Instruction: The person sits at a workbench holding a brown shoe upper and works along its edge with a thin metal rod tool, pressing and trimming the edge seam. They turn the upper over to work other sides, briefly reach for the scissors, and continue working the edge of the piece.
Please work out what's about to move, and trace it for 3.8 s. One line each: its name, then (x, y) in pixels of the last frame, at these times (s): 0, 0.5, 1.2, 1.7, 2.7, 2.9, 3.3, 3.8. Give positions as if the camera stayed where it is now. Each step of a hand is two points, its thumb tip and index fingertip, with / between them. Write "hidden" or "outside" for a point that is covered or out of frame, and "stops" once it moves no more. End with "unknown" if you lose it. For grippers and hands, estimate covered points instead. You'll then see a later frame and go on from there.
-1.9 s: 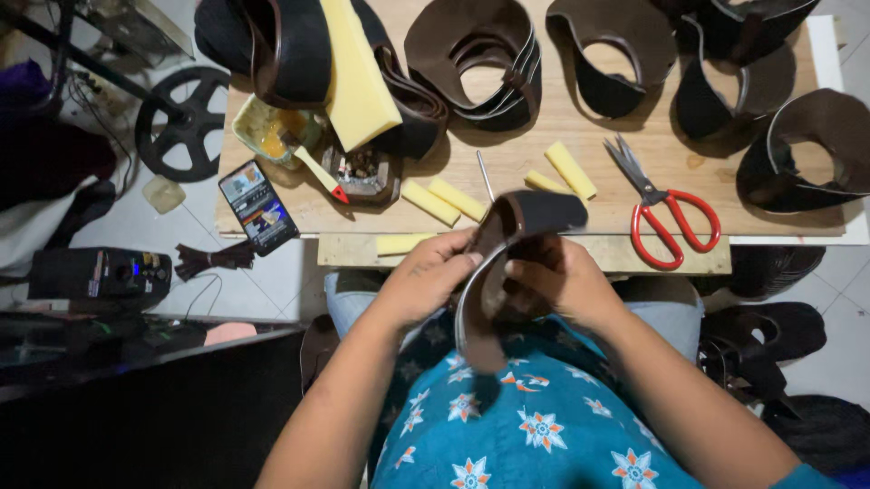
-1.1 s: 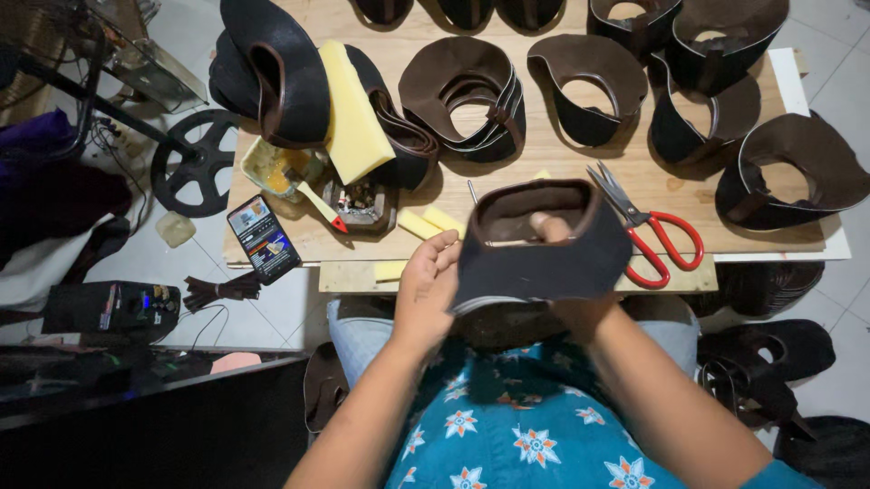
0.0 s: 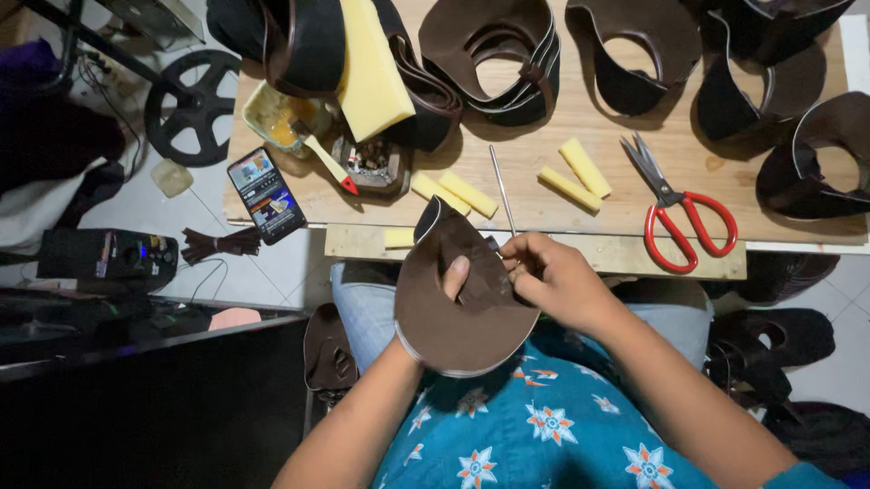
black and brown shoe upper: (459, 299) (480, 357) (494, 352) (505, 359) (494, 358) (499, 357) (492, 358) (494, 363)
left hand: (466, 267)/(477, 256) (478, 289)/(478, 275) (476, 284)/(483, 273) (481, 290)/(485, 278) (493, 293)/(485, 288) (494, 300)/(489, 284) (491, 290)/(484, 289) (494, 283)/(487, 276)
right hand: (517, 279)/(503, 256) (500, 284)/(500, 260) (509, 283)/(504, 263) (504, 291)/(503, 264) (528, 279)/(515, 270) (509, 296)/(512, 294) stops

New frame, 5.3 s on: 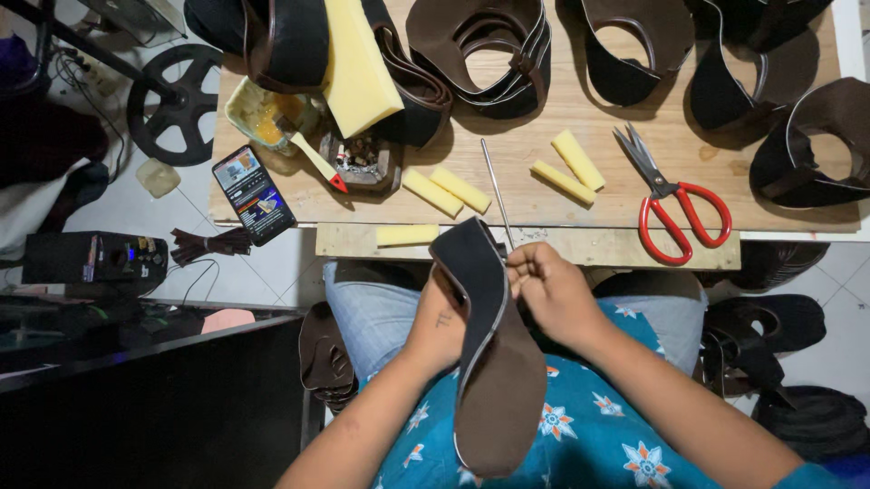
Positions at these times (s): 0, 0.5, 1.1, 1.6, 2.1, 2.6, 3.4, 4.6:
black and brown shoe upper: (492, 342) (497, 333) (444, 354) (453, 323) (593, 290) (539, 218) (559, 206) (486, 164)
left hand: (497, 301)/(479, 259) (495, 295)/(480, 254) (484, 300)/(480, 266) (488, 315)/(484, 288) (516, 287)/(504, 230) (481, 246)/(496, 215) (474, 236)/(449, 192) (475, 239)/(476, 248)
right hand: (523, 280)/(509, 260) (515, 278)/(502, 262) (506, 286)/(499, 273) (512, 281)/(505, 294) (521, 282)/(535, 246) (512, 225)/(506, 222) (536, 222)/(531, 200) (507, 254)/(520, 202)

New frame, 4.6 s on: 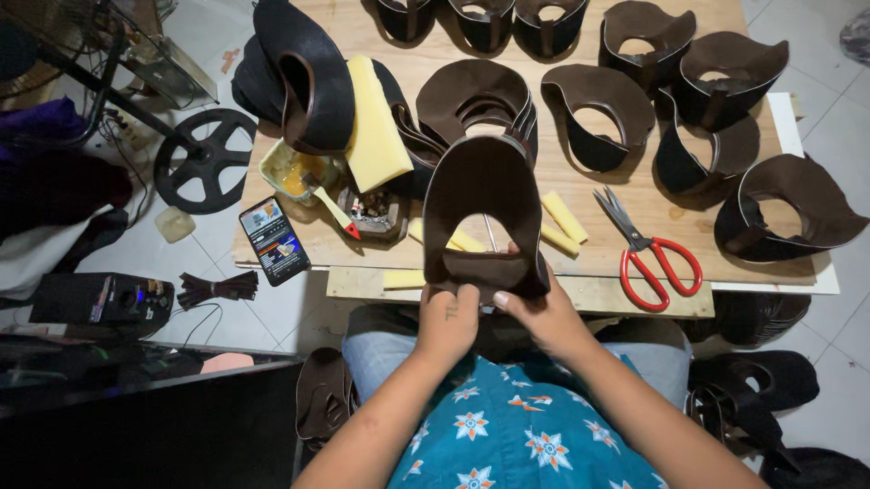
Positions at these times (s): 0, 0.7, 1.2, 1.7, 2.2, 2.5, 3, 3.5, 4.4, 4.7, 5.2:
black and brown shoe upper: (483, 217) (452, 228) (539, 119) (457, 78) (484, 93) stops
black and brown shoe upper: (404, 18) (404, 18) (404, 18) (404, 18) (404, 18) (404, 18) (404, 18) (404, 18) outside outside (463, 146)
left hand: (472, 283)/(473, 293) (452, 296)/(459, 276) (468, 288)/(460, 270) (471, 277)/(459, 284) (471, 282)/(459, 287) (470, 284)/(458, 287) (468, 287)/(457, 287) (456, 183)/(454, 178) (407, 14)/(411, 5) outside (478, 242)/(498, 212)
right hand: (501, 298)/(513, 252) (526, 280)/(553, 252) (533, 231)/(530, 213) (481, 140)/(484, 134) (494, 221)/(504, 211) (497, 273)/(509, 259) (498, 255)/(504, 254) (495, 254)/(501, 250) (497, 264)/(499, 257) (491, 257)/(499, 249) (521, 230)/(512, 228)

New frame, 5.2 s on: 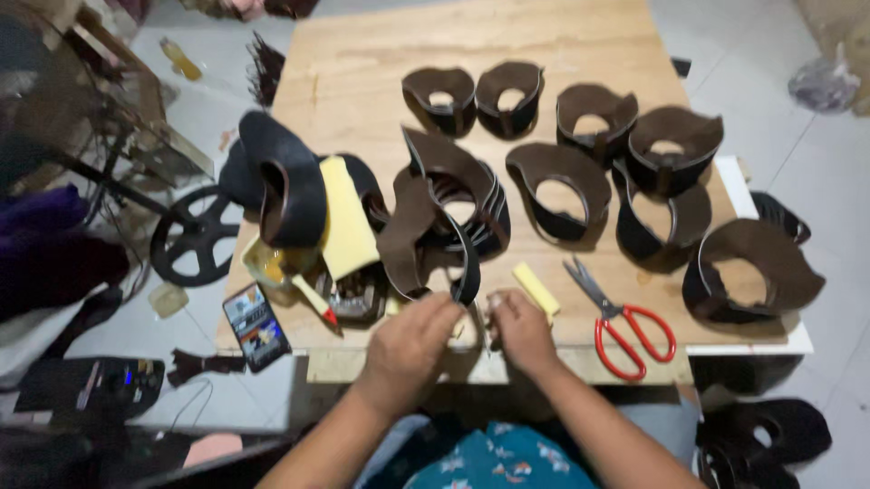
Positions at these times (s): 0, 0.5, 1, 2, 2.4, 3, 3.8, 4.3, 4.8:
black and brown shoe upper: (424, 244) (439, 263) (423, 276) (396, 269) (357, 272) (378, 263) (381, 265) (393, 288) (409, 334)
red-handled scissors: (617, 318) (617, 318) (617, 318) (565, 358) (505, 416) (502, 406) (503, 405) (495, 400) (493, 390)
left hand: (445, 333)/(459, 306) (433, 361)/(405, 343) (440, 355)/(427, 319) (420, 351)/(415, 325) (418, 345)/(410, 313) (430, 349)/(418, 317) (426, 338)/(420, 316) (432, 353)/(432, 338) (430, 322)/(394, 300)
right hand: (497, 302)/(490, 298) (477, 296)/(484, 287) (537, 350)/(545, 319) (579, 386)/(569, 369) (526, 454)/(506, 425) (518, 428)/(504, 418) (518, 420)/(506, 417) (509, 413)/(497, 415) (505, 424)/(503, 409)

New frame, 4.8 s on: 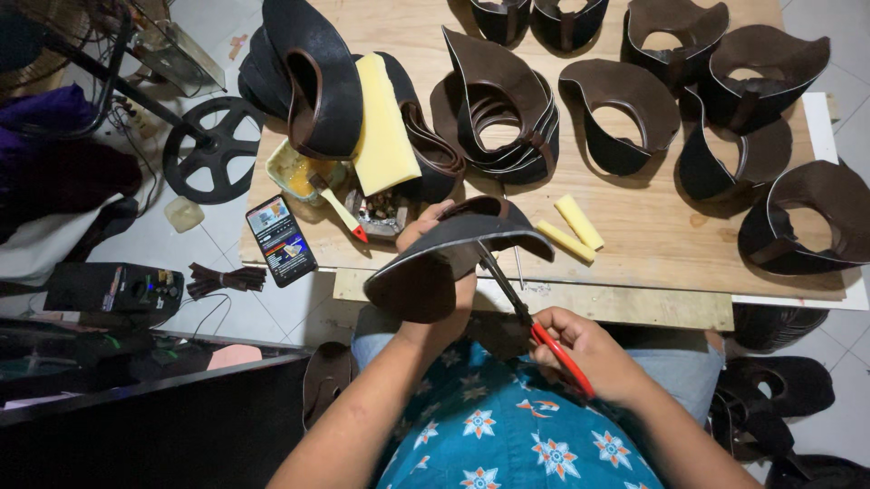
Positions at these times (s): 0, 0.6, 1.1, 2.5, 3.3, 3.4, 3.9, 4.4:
black and brown shoe upper: (449, 255) (414, 224) (394, 212) (456, 363) (452, 360) (453, 356) (463, 339) (452, 338)
red-handled scissors: (529, 321) (527, 318) (640, 258) (660, 259) stops
left hand: (470, 245)/(436, 217) (465, 266)/(446, 223) (454, 288)/(441, 265) (539, 338)/(511, 304) (518, 340)/(515, 297) (513, 348)/(515, 305) (500, 321)/(499, 295) (499, 306)/(494, 277)
right hand: (532, 355)/(531, 341) (530, 352)/(533, 341) (633, 288)/(663, 271) (539, 316)/(525, 312) (512, 319)/(511, 276) (509, 323)/(509, 274) (513, 303)/(509, 292) (514, 313)/(515, 271)

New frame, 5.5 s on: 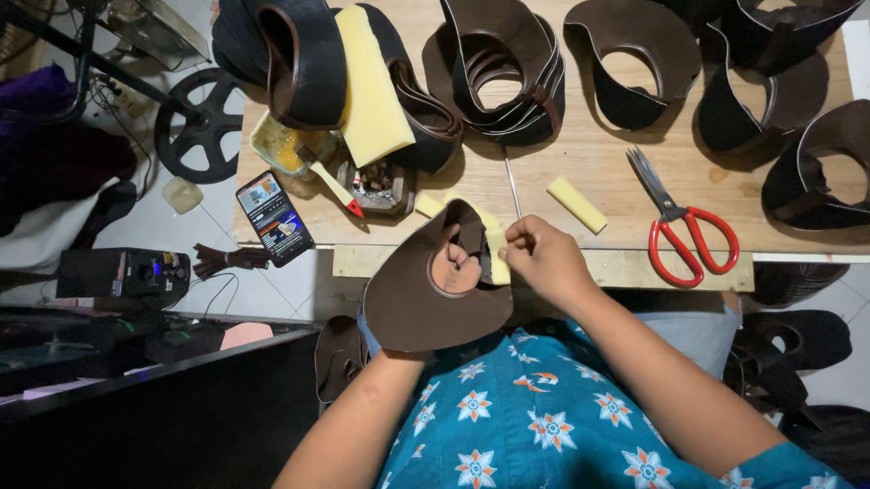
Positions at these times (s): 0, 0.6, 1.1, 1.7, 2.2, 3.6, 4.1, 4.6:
black and brown shoe upper: (440, 283) (455, 282) (443, 279) (439, 277) (441, 277) (446, 299) (456, 306) (540, 309)
left hand: (474, 261)/(458, 231) (499, 268)/(476, 242) (490, 262)/(471, 255) (473, 248)/(471, 249) (470, 247)/(467, 240) (472, 258)/(468, 237) (489, 278)/(483, 273) (514, 269)/(507, 263)
right hand: (502, 251)/(511, 238) (491, 250)/(498, 246) (496, 242)/(501, 235) (510, 232)/(516, 221) (495, 258)/(504, 242) (498, 260)/(513, 257) (499, 265)/(507, 261) (531, 263)/(525, 247)

